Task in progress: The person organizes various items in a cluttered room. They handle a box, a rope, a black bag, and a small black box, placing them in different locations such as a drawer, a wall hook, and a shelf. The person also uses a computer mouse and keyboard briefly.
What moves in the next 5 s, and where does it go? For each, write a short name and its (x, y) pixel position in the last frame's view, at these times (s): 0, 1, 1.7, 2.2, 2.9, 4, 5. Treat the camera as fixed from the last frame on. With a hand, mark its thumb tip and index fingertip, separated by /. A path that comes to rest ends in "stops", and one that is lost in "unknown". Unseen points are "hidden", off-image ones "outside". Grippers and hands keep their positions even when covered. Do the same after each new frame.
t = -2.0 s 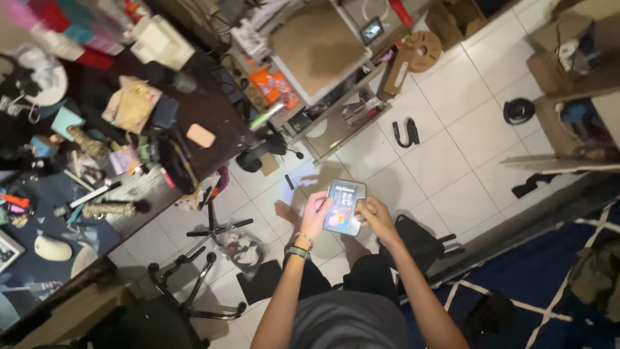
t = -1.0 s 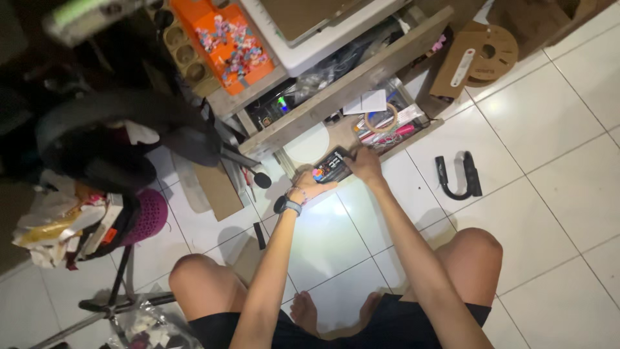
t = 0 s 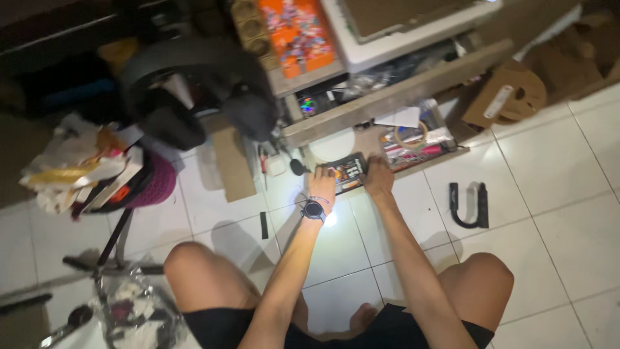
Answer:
small black box with colorful label: (346, 173) (285, 159) hidden hidden hidden hidden hidden
left hand: (332, 180)/(332, 170) (210, 193)/(242, 183) outside outside outside outside unknown
right hand: (360, 175)/(370, 161) (285, 207)/(281, 208) unknown

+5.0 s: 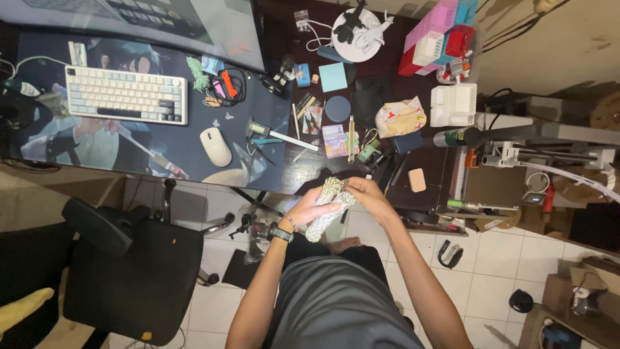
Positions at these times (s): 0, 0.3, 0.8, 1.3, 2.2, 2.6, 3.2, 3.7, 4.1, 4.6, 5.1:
speckled rope bundle: (326, 195) (328, 195) (322, 174) (325, 172) (364, 164) (366, 165) (362, 158) (384, 172) (428, 189) (581, 148) outside
speckled rope bundle: (327, 219) (326, 219) (341, 204) (348, 182) (381, 162) (376, 175) (371, 188) (383, 191) (425, 196) (567, 154) outside
left hand: (339, 208)/(341, 194) (338, 208)/(341, 197) (331, 178)/(332, 177) (338, 184)/(337, 174) (364, 181)/(363, 154) (371, 181)/(368, 153) (368, 174)/(358, 144) (378, 185)/(382, 171) (447, 174)/(445, 166) outside outside
right hand: (344, 187)/(338, 187) (355, 185)/(352, 186) (367, 179)/(371, 185) (361, 179)/(360, 178) (390, 170)/(396, 151) (390, 164)/(392, 148) (378, 184)/(378, 167) (389, 191)/(394, 178) (428, 176)/(446, 167) (573, 135)/(616, 122) outside

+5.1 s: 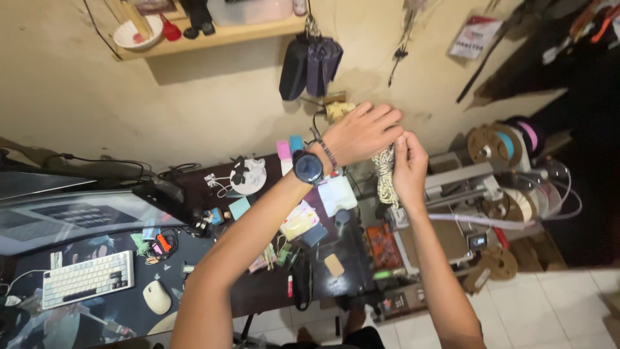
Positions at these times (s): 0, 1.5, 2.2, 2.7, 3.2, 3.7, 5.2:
speckled rope bundle: (385, 173) outside outside outside hidden hidden hidden
speckled rope bundle: (389, 184) outside outside outside hidden hidden hidden
left hand: (390, 140)/(391, 131) outside outside outside (454, 72)/(448, 41) (424, 291)/(455, 276) outside
right hand: (400, 137)/(391, 138) outside outside outside (530, 95)/(522, 80) (435, 329)/(456, 306) outside/(536, 348)

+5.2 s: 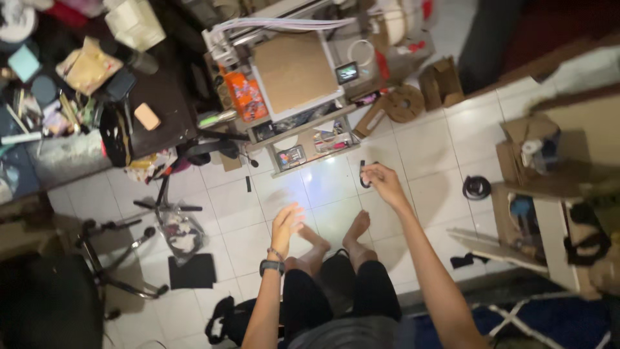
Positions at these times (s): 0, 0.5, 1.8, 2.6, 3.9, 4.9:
wooden drawer with stationery: (312, 149) (306, 152) (310, 143) (307, 130) stops
left hand: (293, 213)/(297, 205) (278, 158)/(277, 151) (307, 169)/(307, 164) (298, 152)/(292, 147) (284, 137)/(276, 131) (244, 126)/(235, 125)
right hand: (368, 173)/(363, 171) (325, 140)/(324, 140) (317, 153)/(317, 152) (316, 143)/(315, 144) (305, 130)/(305, 123) (344, 93)/(353, 87)

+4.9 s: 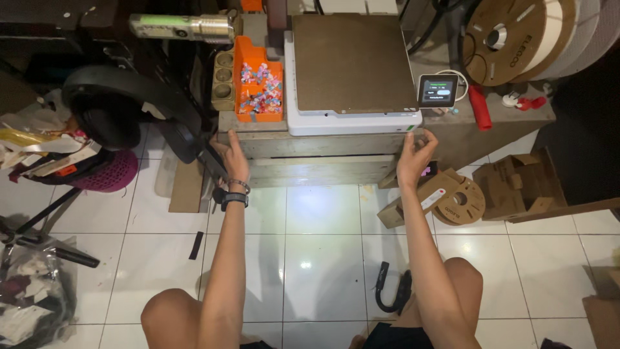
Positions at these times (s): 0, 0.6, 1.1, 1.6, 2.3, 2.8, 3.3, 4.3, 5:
left hand: (230, 132)/(216, 134) (261, 153)/(230, 141) (326, 185)/(333, 159) (252, 173)/(305, 160) unknown
right hand: (409, 134)/(423, 131) (431, 137)/(446, 125) (441, 123)/(456, 96) (282, 235)/(277, 197) unknown

